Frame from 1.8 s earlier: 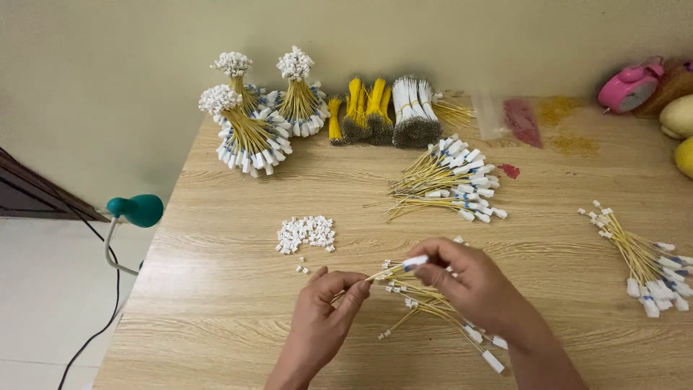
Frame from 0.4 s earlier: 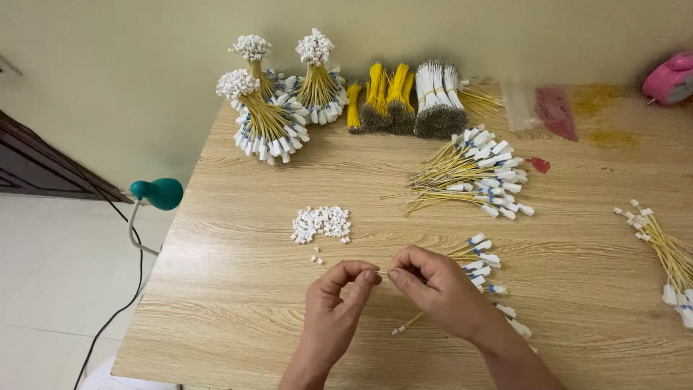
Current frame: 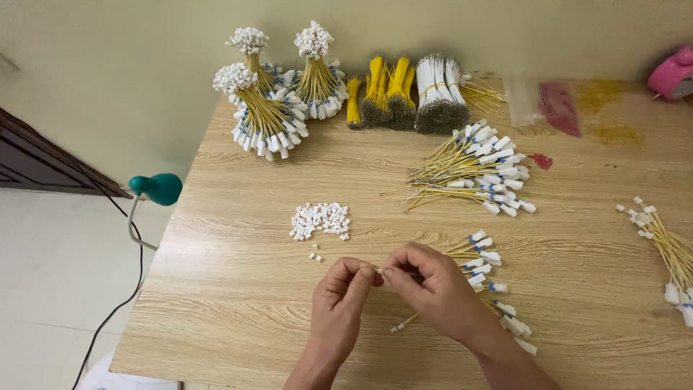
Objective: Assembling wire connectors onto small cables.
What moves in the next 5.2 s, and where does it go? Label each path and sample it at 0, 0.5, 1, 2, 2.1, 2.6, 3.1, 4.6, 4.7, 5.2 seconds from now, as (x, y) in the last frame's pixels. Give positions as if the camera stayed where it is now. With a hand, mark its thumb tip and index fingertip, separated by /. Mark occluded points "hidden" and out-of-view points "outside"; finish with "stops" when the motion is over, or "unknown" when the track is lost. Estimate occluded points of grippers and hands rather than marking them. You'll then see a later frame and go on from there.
yellow cable with white and blue plug: hidden hidden hidden hidden hidden hidden hidden (465, 193) (467, 192) (401, 268)
small white connector: (312, 256) (312, 256) (308, 248) (370, 276) (371, 276) (376, 280) (371, 273) hidden hidden hidden
left hand: (368, 270)/(374, 277) (365, 271)/(371, 276) (314, 250)/(306, 243) (365, 279)/(367, 275) (365, 280)/(367, 275) (369, 282)/(373, 278) (369, 278)/(371, 269) (387, 288)/(386, 266) (387, 286)/(384, 267) (404, 271)/(404, 260)
right hand: (388, 274)/(390, 275) (388, 276)/(390, 277) (386, 275)/(388, 279) (390, 279)/(393, 282) (390, 280)/(393, 283) (389, 282)/(395, 281) (388, 277)/(390, 284) (484, 212)/(493, 204) (481, 213)/(493, 206) (430, 272)/(435, 264)

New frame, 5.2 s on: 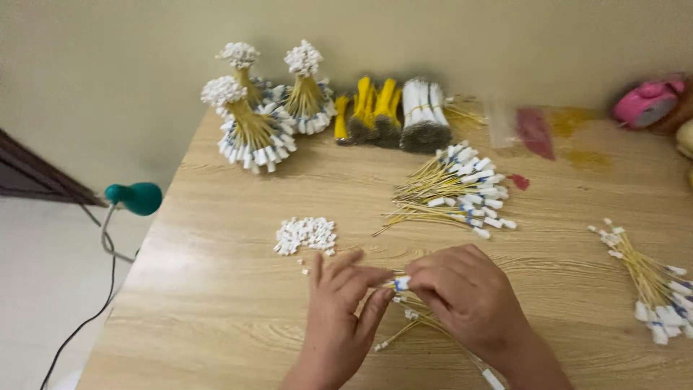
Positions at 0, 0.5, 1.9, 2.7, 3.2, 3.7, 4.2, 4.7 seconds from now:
yellow cable with white and blue plug: (386, 285) (386, 279) (393, 287) (389, 292) (392, 288) (392, 293) (392, 295) (392, 298)
small white connector: (304, 271) (304, 271) (304, 271) hidden hidden (356, 294) stops
left hand: (388, 288)/(388, 277) (357, 292)/(358, 293) (353, 290)/(358, 285) (301, 271)/(300, 263) (326, 287)/(327, 285) (349, 293)/(360, 288) (352, 295)/(362, 290) (352, 297)/(361, 291)
right hand: (414, 289)/(418, 281) (390, 290)/(392, 266) (377, 288)/(376, 291) (370, 291)/(372, 297) (374, 289)/(377, 298) (374, 292)/(378, 301) stops

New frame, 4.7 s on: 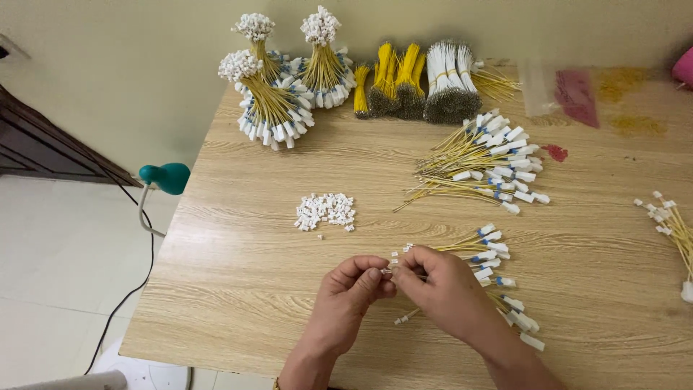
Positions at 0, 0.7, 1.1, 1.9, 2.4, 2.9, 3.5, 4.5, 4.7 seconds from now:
left hand: (375, 272)/(384, 266) (379, 272)/(388, 269) (389, 277)/(391, 260) (429, 272)/(427, 248) (375, 270)/(377, 276) (381, 275)/(386, 270) (376, 269)/(384, 261) (336, 247)/(325, 227) (323, 235)/(315, 228)
right hand: (399, 272)/(406, 279) (395, 271)/(400, 276) (456, 225)/(461, 227) (455, 270)/(461, 261) (434, 262)/(438, 242) (400, 267)/(401, 269) (399, 265)/(399, 268) (401, 267)/(401, 271) (400, 269)/(402, 273)

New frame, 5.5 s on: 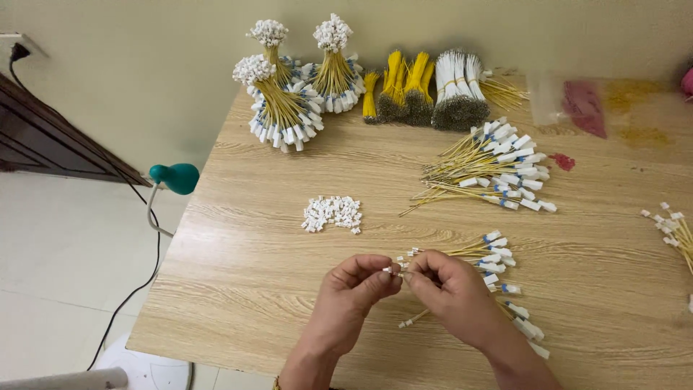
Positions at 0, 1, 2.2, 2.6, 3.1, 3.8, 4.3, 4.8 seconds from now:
left hand: (384, 274)/(387, 263) (392, 283)/(397, 278) (437, 277)/(426, 242) (391, 282)/(389, 281) (392, 280)/(399, 274) (390, 273)/(395, 274) (359, 234)/(348, 229) (365, 254)/(368, 249)
right hand: (410, 277)/(416, 285) (405, 279)/(409, 285) (463, 277)/(467, 260) (502, 258)/(496, 247) (410, 273)/(414, 272) (408, 276)/(407, 277) (409, 273)/(413, 280) (413, 274)/(416, 280)

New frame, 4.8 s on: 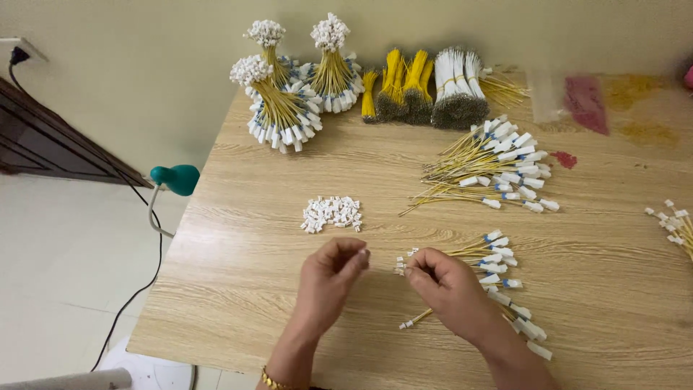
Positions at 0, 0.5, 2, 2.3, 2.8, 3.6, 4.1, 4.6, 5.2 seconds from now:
yellow cable with white and blue plug: (428, 273) (419, 277) (420, 279) (475, 233) hidden hidden hidden hidden hidden
small white connector: (365, 250) (387, 273) (393, 276) (445, 219) hidden hidden hidden hidden hidden
bunch of yellow cables with connectors: (485, 277) (485, 277) (485, 277) (485, 277) (485, 277) (474, 283) (494, 276) (534, 276) outside
left hand: (361, 256)/(364, 250) (378, 276)/(384, 267) (385, 282)/(390, 276) (390, 279)/(390, 259) (394, 284)/(394, 268) (383, 282)/(387, 268) (379, 287)/(383, 272) (387, 284)/(389, 272) (379, 295)/(382, 282)
right hand: (409, 275)/(412, 280) (405, 283)/(410, 286) (399, 279)/(402, 285) (467, 215)/(471, 215) (481, 211)/(491, 190) (445, 310)/(434, 230) (475, 269)/(470, 252) (498, 255)/(513, 244) (645, 250)/(672, 239)

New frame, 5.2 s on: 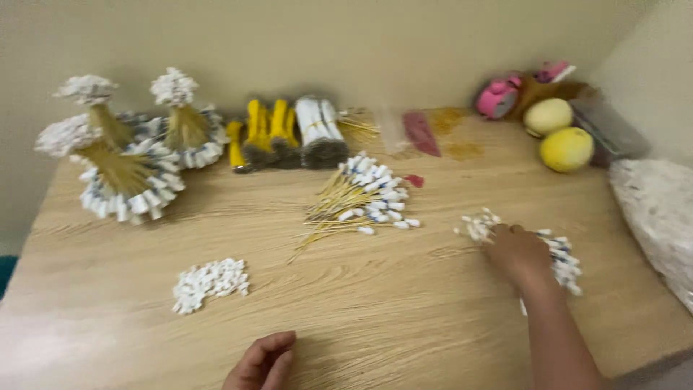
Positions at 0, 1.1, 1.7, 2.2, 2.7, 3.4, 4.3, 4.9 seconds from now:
yellow cable with white and blue plug: hidden (328, 320) (319, 322) (310, 342) (312, 316) (305, 308) (289, 281) (289, 289)
bunch of yellow cables with connectors: (518, 255) (475, 284) stops
left hand: (286, 356)/(286, 341) (328, 324)/(315, 289) (281, 339)/(267, 318) (306, 349)/(308, 340) (267, 339)/(275, 340) (264, 322)/(274, 315) (253, 297)/(262, 292) (236, 297)/(246, 290)
right hand: (484, 246)/(497, 233) (357, 320)/(356, 305) (355, 322)/(355, 308) (332, 343)/(333, 330) (343, 310)/(342, 295) (286, 315)/(292, 319) (272, 287)/(275, 292) (271, 297)/(278, 297)

